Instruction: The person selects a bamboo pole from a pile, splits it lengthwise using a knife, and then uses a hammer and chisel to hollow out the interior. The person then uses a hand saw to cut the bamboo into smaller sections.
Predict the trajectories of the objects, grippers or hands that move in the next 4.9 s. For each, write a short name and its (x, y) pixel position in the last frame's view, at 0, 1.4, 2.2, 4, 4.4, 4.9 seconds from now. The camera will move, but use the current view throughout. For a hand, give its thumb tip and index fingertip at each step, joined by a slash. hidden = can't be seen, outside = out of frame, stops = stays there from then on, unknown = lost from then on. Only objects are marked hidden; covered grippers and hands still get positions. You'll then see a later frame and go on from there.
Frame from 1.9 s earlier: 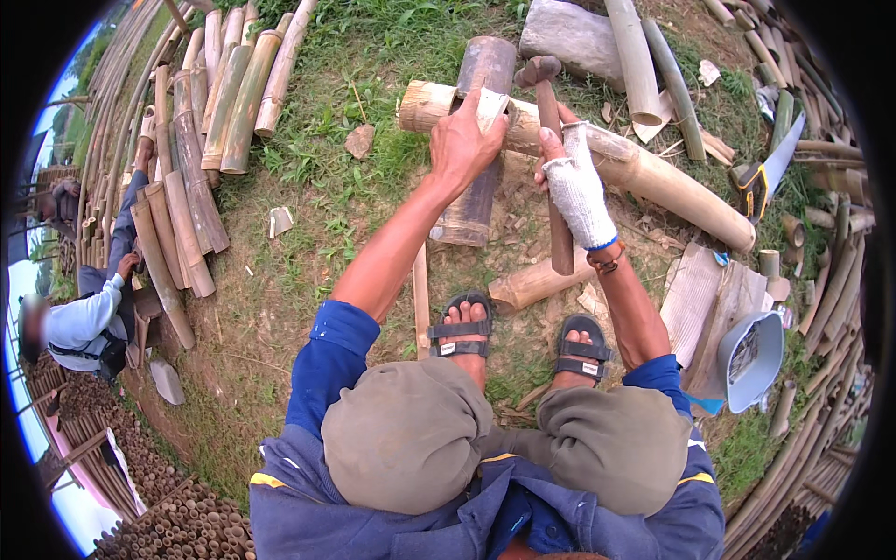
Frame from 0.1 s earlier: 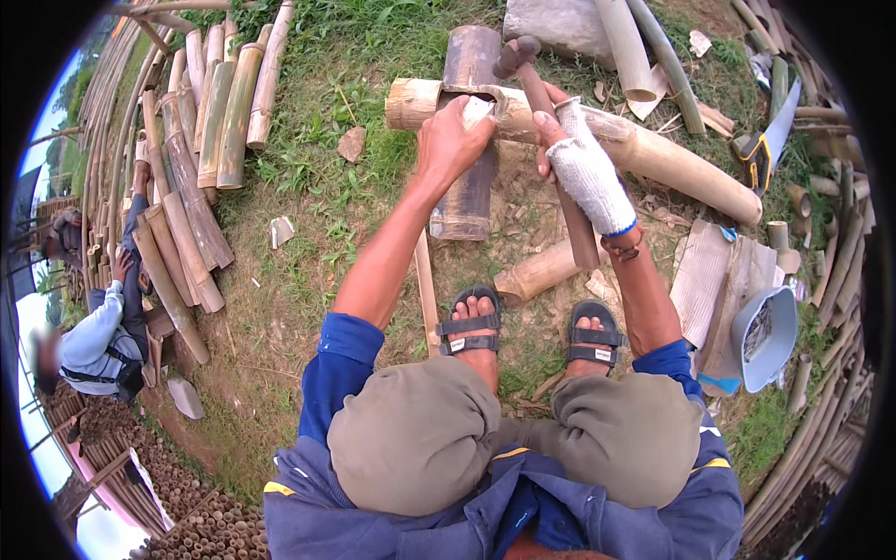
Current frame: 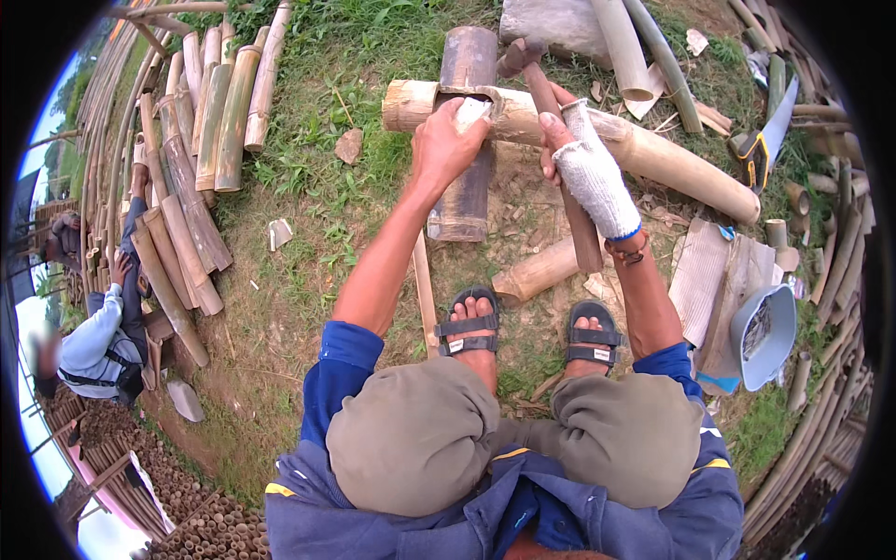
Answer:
wooden-handled hammer: (553, 129) (519, 231) (524, 233) (550, 99) (480, 165) (510, 147)
small flat bamboo piece: (470, 113) (429, 189) (437, 195) (436, 91) (429, 89) (429, 85)
left hand: (485, 120)/(456, 99) (440, 200)/(426, 182) (448, 204)/(426, 187) (442, 106)/(428, 77) (434, 102)/(425, 76) (431, 97)/(424, 76)
right hand: (541, 115)/(540, 87) (509, 226)/(514, 194) (517, 208)/(509, 193) (530, 65)/(534, 50) (482, 140)/(498, 117) (515, 117)/(523, 97)

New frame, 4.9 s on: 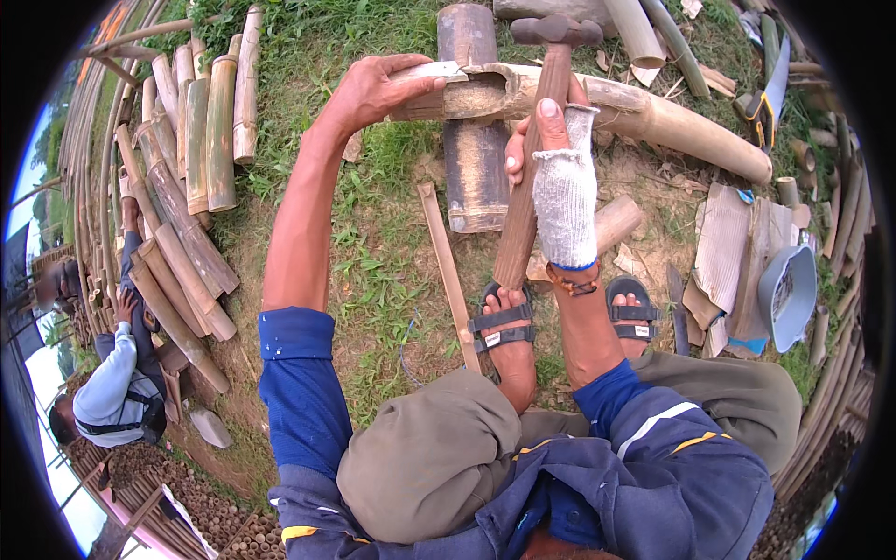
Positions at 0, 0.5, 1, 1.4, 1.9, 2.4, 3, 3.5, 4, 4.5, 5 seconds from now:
wooden-handled hammer: (540, 133) (518, 127) (527, 112) (539, 95) (564, 54) (594, 40) (556, 51) (563, 75) (655, 245) (635, 276) (648, 282)
small flat bamboo piece: (434, 73) (433, 73) (431, 73) (435, 69) (430, 75) (432, 74) (436, 72) (435, 78) (438, 86) (434, 95) (541, 165)
left hand: (440, 85)/(425, 63) (443, 86)/(425, 64) (441, 85)/(423, 63) (452, 78)/(431, 54) (441, 87)/(422, 62) (444, 89)/(424, 61) (446, 90)/(424, 62) (455, 94)/(434, 60) (456, 98)/(424, 73) (443, 97)/(429, 93) (520, 146)/(535, 159)
right hand: (546, 100)/(545, 78) (502, 105)/(512, 72) (500, 88)/(500, 52) (504, 84)/(496, 41) (518, 16)/(520, 26) outside/(544, 7) (488, 13)/(474, 17) (517, 50)/(508, 53) (666, 267)/(644, 229) (635, 294)/(636, 259) (674, 282)/(678, 269)

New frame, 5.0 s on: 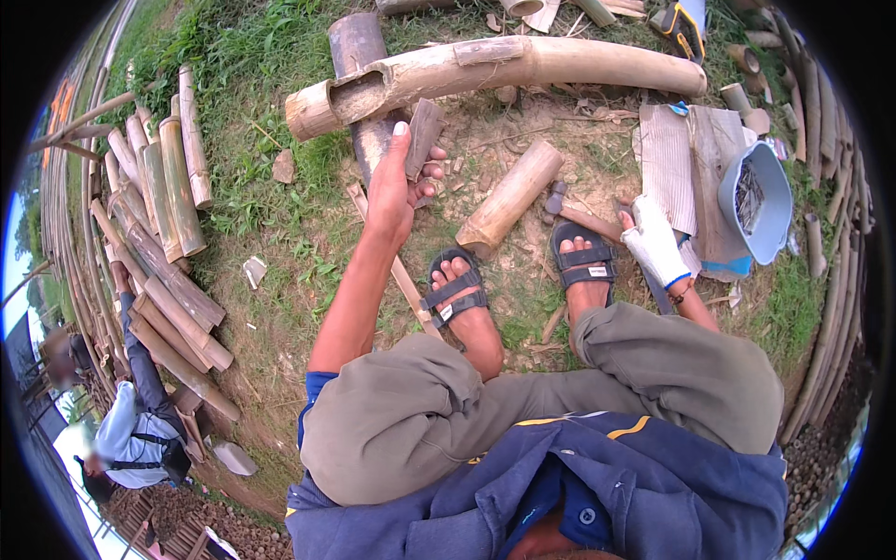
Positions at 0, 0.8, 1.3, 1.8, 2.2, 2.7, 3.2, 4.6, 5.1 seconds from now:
small flat bamboo piece: (423, 137) (515, 195) (461, 216) (323, 265) stops
short bamboo tube: (511, 197) (511, 197) (511, 197) (511, 197) (522, 190) (257, 320) (262, 237) (276, 235) (277, 235)
machete: (658, 291) (658, 291) (658, 291) (658, 291) (658, 291) (685, 85) (281, 137) (288, 196) (275, 182)
left hand: (402, 127)/(431, 133) (516, 200)/(520, 199) (475, 224)/(454, 201) (419, 210)/(405, 187) (533, 216)/(507, 176) (282, 285)/(256, 296) (298, 211)/(259, 219) (309, 224)/(270, 222) (311, 220)/(268, 219)
right hand: (624, 216)/(625, 202) (520, 207)/(507, 211) (613, 250)/(614, 243) (679, 331)/(687, 317) (725, 371)/(730, 348) (838, 276)/(842, 192) (337, 295)/(312, 254) (354, 258)/(332, 233) (346, 266)/(322, 233)

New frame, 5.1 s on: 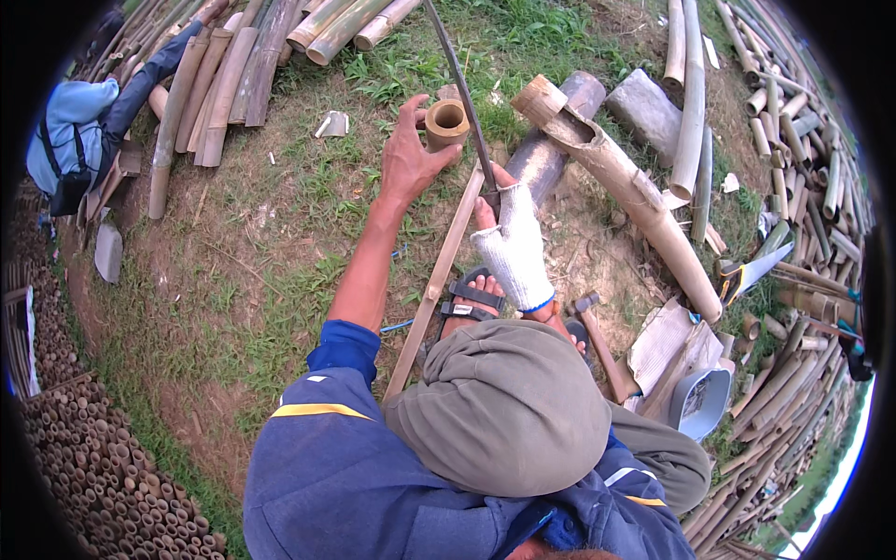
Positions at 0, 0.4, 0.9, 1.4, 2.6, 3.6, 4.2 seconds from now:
short bamboo tube: (447, 126) (455, 121) (440, 125) (444, 120) hidden (435, 125) (519, 120)
machete: (466, 98) (465, 97) (446, 90) (797, 100) hidden (505, 62) (707, 70)
left hand: (460, 148)/(430, 109) (462, 142)/(439, 99) (421, 100)/(414, 98) (434, 93)/(427, 99) (327, 264)/(316, 254) (406, 183)/(379, 132) (505, 180)/(497, 132)
right hand: (483, 202)/(496, 165) (484, 199)/(494, 162) (469, 176)/(478, 146) (753, 77)/(724, 38) unknown

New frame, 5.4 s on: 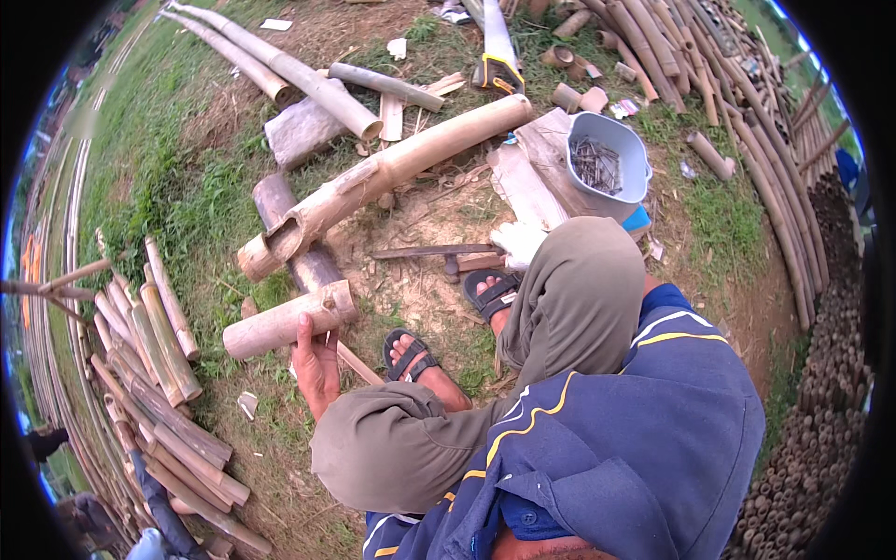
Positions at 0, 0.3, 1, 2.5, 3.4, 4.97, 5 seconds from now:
short bamboo tube: (290, 319) (337, 267) (368, 265) (292, 202) (291, 200) (314, 208) (315, 212)
machete: (441, 251) (458, 251) (484, 265) stops
hand saw with yellow-black handle: (497, 45) (497, 45) (497, 45) (519, 42) outside (318, 299) (318, 300)
left hand: (304, 317)/(302, 305) (349, 267)/(338, 260) (349, 265)/(334, 263) (275, 233)/(256, 218) (272, 246)/(261, 203) (311, 243)/(294, 205) (313, 247)/(298, 207)
right hand: (508, 262)/(500, 240) (507, 268)/(499, 247) (419, 277)/(410, 244) (519, 86)/(531, 78) (703, 28)/outside (400, 337)/(400, 302) (401, 337)/(401, 303)

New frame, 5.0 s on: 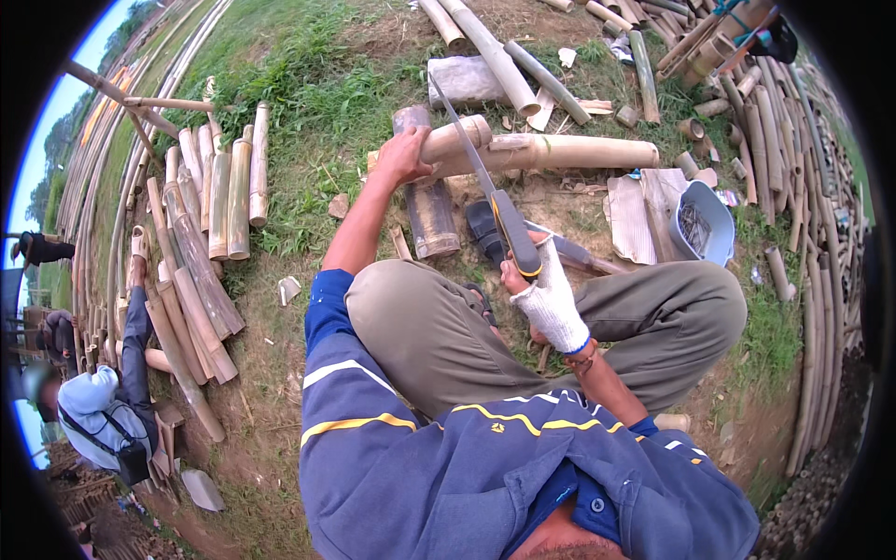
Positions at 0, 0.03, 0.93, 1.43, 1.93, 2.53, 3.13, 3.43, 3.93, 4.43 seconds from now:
hand saw with yellow-black handle: (486, 182) (486, 183) (489, 161) (495, 155) (487, 152) (471, 112) (492, 159) (484, 125) (486, 140) (495, 154)
left hand: (429, 170)/(428, 130) (430, 173)/(431, 134) (446, 168)/(438, 137) stops
right hand: (501, 269)/(512, 240) (502, 269)/(513, 241) (507, 227)/(518, 195) (511, 229)/(520, 193) (507, 225)/(515, 187) (478, 182)/(491, 149) (516, 230)/(520, 191) (501, 194)/(506, 165) (511, 204)/(515, 172) (525, 219)/(526, 183)

